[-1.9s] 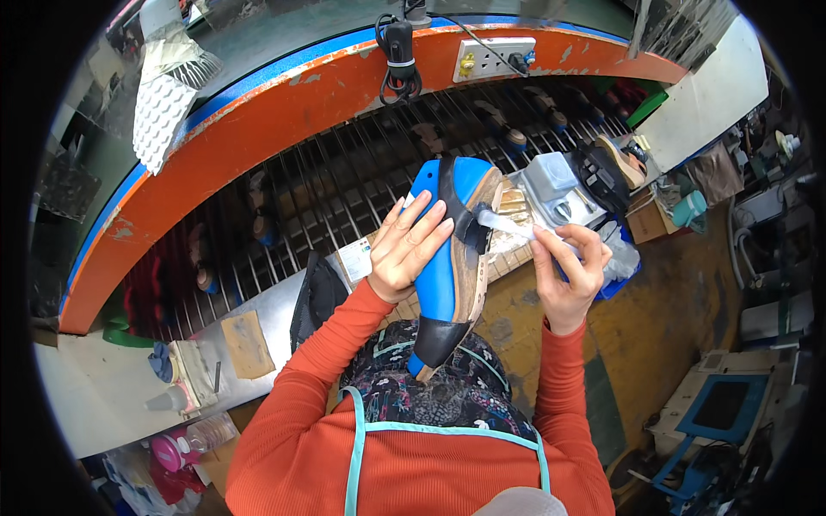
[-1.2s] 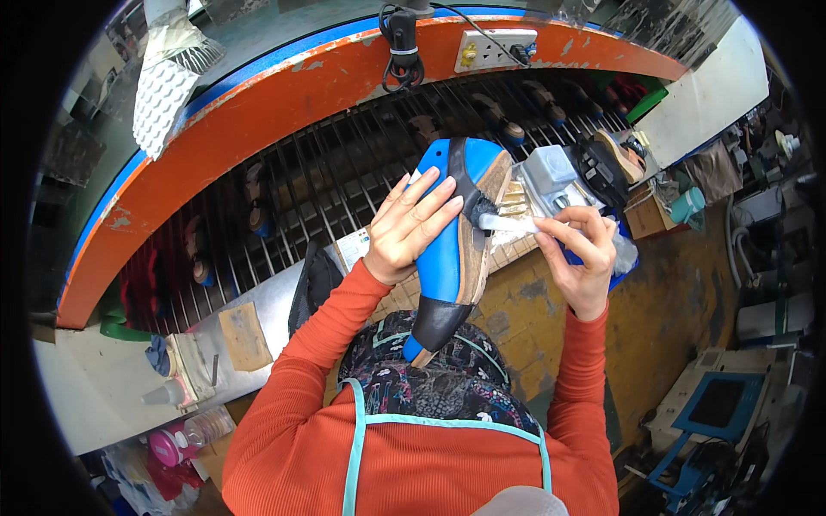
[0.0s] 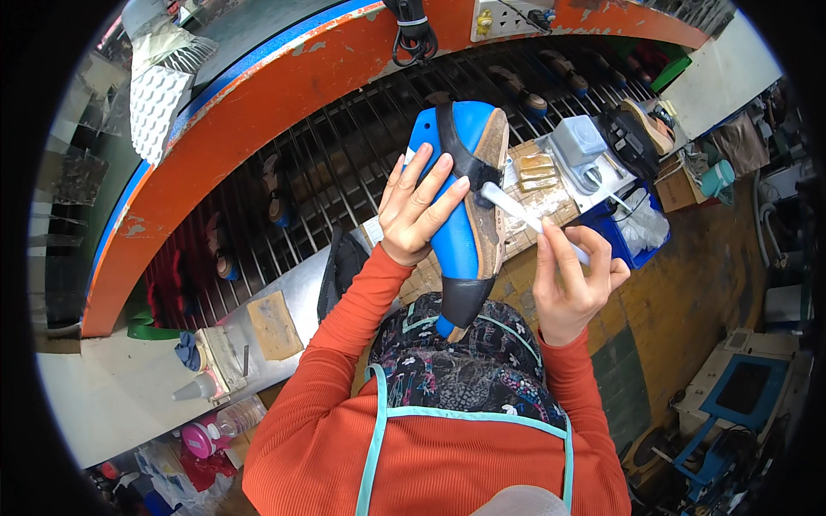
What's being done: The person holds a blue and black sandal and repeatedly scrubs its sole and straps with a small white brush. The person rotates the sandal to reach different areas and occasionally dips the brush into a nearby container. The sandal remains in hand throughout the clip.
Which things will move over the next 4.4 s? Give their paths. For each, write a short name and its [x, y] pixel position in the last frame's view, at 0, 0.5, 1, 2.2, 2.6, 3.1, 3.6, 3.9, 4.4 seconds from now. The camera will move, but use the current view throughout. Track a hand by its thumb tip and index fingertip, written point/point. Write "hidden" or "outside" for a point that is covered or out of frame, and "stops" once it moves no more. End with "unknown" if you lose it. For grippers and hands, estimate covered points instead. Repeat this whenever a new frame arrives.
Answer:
blue and black cork sandal: [465, 217] [459, 210] [462, 205] [467, 195] [458, 190] [454, 186] [468, 179] stops
small white brush: [527, 217] [522, 203] [520, 210] [528, 230] [518, 244] [521, 229] [526, 248] [536, 257] [530, 239]
left hand: [455, 196]/[468, 179] [451, 192]/[460, 175] [451, 183]/[461, 166] [453, 168]/[455, 145] [443, 168]/[444, 140] [440, 163]/[442, 135] [449, 161]/[450, 124] [457, 162]/[453, 121] [449, 168]/[448, 129]
right hand: [539, 239]/[547, 221] [541, 224]/[552, 205] [546, 223]/[547, 205] [537, 248]/[539, 234] [526, 263]/[530, 249] [531, 246]/[537, 231] [534, 262]/[538, 248] [539, 275]/[542, 261] [537, 259]/[542, 244]

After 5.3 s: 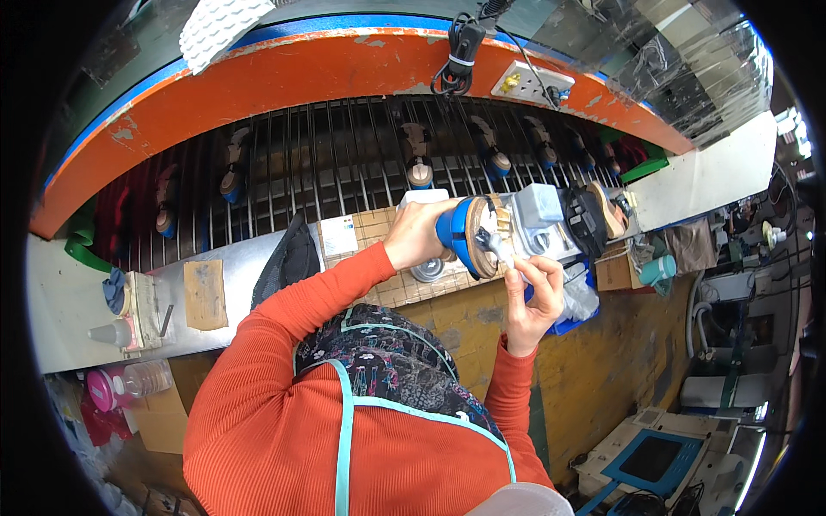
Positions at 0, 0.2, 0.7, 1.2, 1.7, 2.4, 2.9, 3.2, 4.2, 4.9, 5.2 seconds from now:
blue and black cork sandal: [472, 236] [475, 235] [467, 262] [464, 285] [382, 244] [313, 228] [408, 237] [461, 256] [456, 267] [453, 255] [454, 256]
small white brush: [505, 253] [506, 246] [503, 256] [501, 269] [464, 293] [443, 281] [481, 262] [492, 271] [503, 262] [483, 284] [488, 262]
left hand: [450, 249]/[468, 208] [445, 276]/[460, 236] [436, 320]/[473, 291] [425, 339]/[470, 319] [364, 264]/[404, 208] [279, 196]/[345, 194] [384, 198]/[418, 210] [443, 232]/[460, 245] [454, 246]/[458, 254] [448, 202]/[468, 226] [453, 214]/[465, 231]
right hand: [505, 269]/[514, 258] [506, 260]/[516, 249] [502, 262]/[509, 250] [511, 270]/[515, 257] [468, 299]/[469, 296] [453, 285]/[453, 289] [486, 277]/[494, 270] [496, 285]/[507, 274] [507, 275]/[517, 263] [489, 295]/[497, 284] [490, 282]/[502, 271]

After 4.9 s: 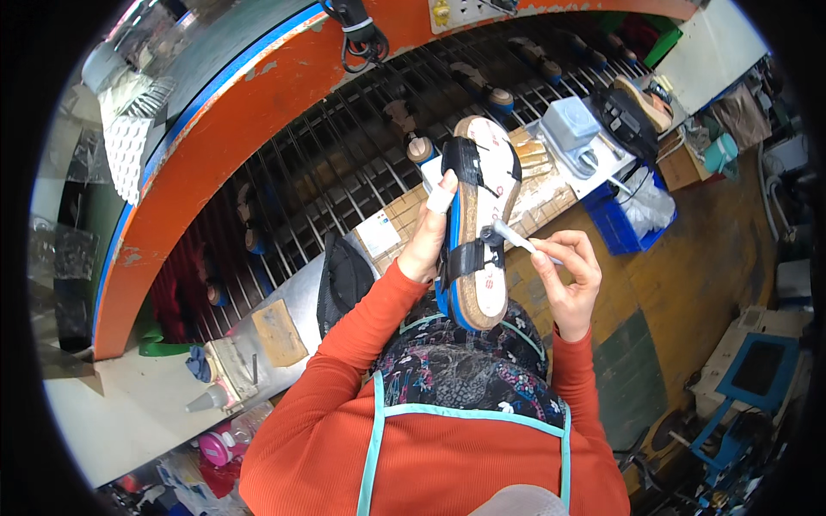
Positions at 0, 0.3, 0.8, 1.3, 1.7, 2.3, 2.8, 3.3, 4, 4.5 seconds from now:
blue and black cork sandal: [478, 222] [480, 222] [472, 211] [463, 191] [464, 187] [428, 194] [431, 203] [442, 235] [443, 286] [419, 212]
small white brush: [521, 241] [518, 216] [512, 219] [514, 242] [521, 198] [495, 252] [489, 255] [475, 256] [476, 267] [466, 176]
left hand: [444, 169]/[485, 182] [454, 181]/[485, 188] [443, 170]/[477, 189] [440, 149]/[468, 160] [429, 139]/[463, 139] [409, 151]/[431, 168] [410, 148]/[441, 159] [440, 168]/[480, 183] [454, 235]/[500, 271] [373, 179]/[431, 168]
right hand: [532, 251]/[537, 237] [529, 237]/[537, 220] [527, 236]/[533, 220] [524, 254]/[528, 239] [535, 221]/[542, 207] [507, 266]/[511, 251] [505, 265]/[506, 250] [493, 253]/[484, 239] [497, 256]/[484, 246] [488, 193]/[487, 176]

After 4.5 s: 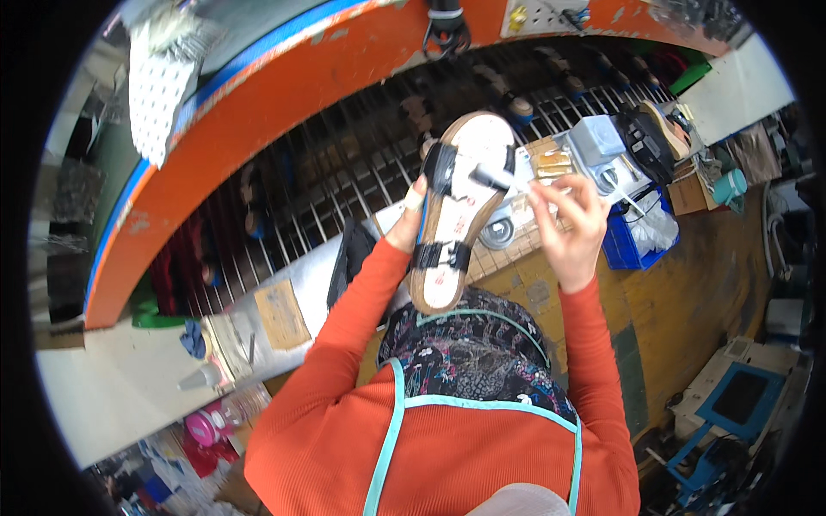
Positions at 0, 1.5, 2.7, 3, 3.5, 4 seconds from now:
blue and black cork sandal: [460, 210] [312, 171] stops
blue and black cork sandal: [419, 121] [429, 157] [341, 258] [399, 242] [472, 215] [471, 227]
small white brush: [511, 182] [452, 121] [515, 238] [521, 245] [523, 226] [523, 164]
left hand: [416, 170]/[469, 167] [331, 185]/[351, 189] [414, 270]/[329, 202] [445, 230]/[390, 186] [489, 191]/[444, 188] [481, 223]/[445, 197]
right hand: [530, 202]/[533, 185] [428, 151]/[449, 136] [525, 239]/[528, 241] [529, 246]/[526, 249] [533, 244]/[539, 224] [541, 187]/[547, 164]

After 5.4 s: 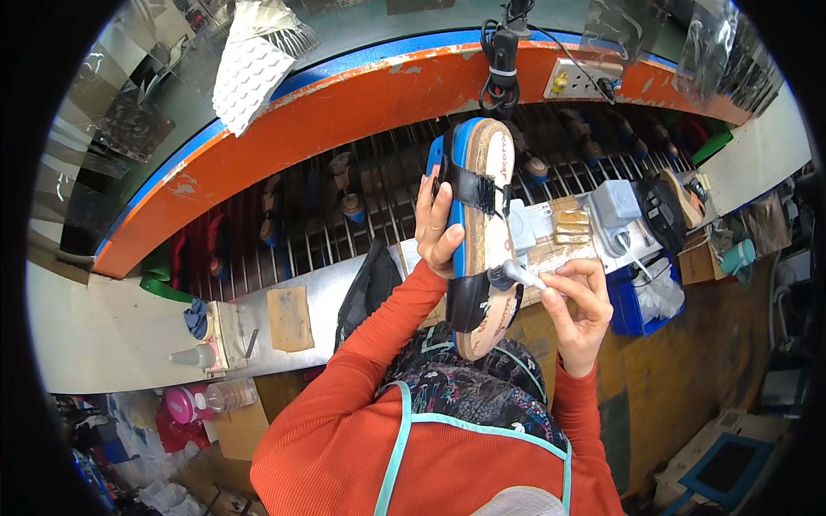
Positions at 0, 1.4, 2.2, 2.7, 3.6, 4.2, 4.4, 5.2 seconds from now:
blue and black cork sandal: [478, 239] [485, 238] [477, 229] stops
small white brush: [530, 279] [527, 264] [524, 281] [520, 258] [525, 278] [521, 253] stops
left hand: [487, 239]/[453, 203] [498, 240]/[475, 226] [494, 221]/[457, 195] [487, 214]/[458, 187] [471, 207]/[460, 171] [467, 203]/[462, 170] [471, 209]/[462, 169] [467, 215]/[457, 169]
right hand: [540, 289]/[542, 273] [537, 276]/[544, 259] [535, 298]/[538, 282] [533, 274]/[540, 257] [535, 293]/[538, 277] [532, 271]/[540, 255] [530, 281]/[536, 265] [527, 271]/[530, 255]

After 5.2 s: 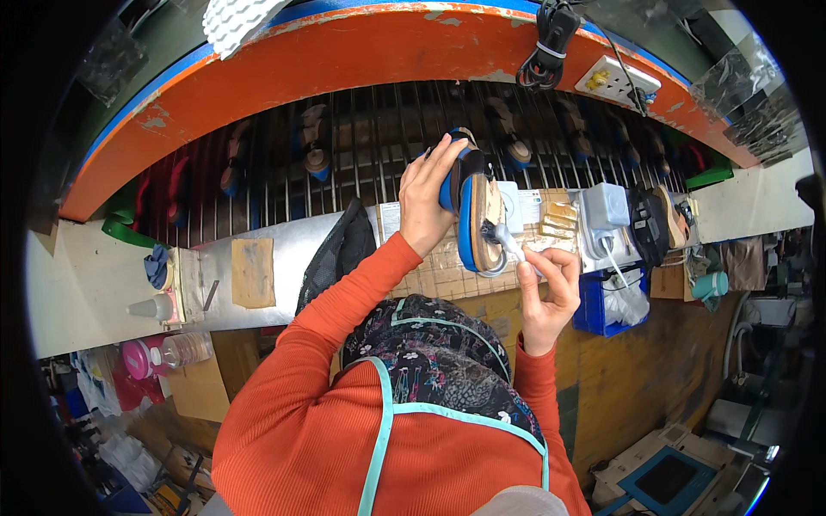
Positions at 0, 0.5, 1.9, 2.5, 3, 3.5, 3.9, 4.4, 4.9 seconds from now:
blue and black cork sandal: [475, 204] [456, 199] [407, 227] [380, 229] [471, 234] [478, 251] [483, 248] [489, 242] [494, 244]
small white brush: [514, 249] [496, 224] [509, 282] [501, 277] [532, 251] [542, 223] [552, 204] [542, 242] [555, 242]
left hand: [462, 190]/[463, 140] [453, 234]/[455, 172] [382, 243]/[424, 189] [338, 180]/[419, 204] [453, 188]/[478, 200] [479, 237]/[480, 220] [479, 238]/[479, 223] [492, 209]/[497, 217] [499, 211]/[503, 217]
right hand: [519, 262]/[526, 247] [505, 238]/[510, 222] [518, 294]/[520, 292] [513, 284]/[510, 287] [539, 271]/[549, 259] [547, 247]/[559, 234] [563, 228]/[571, 214] [555, 258]/[562, 246] [563, 258]/[576, 245]

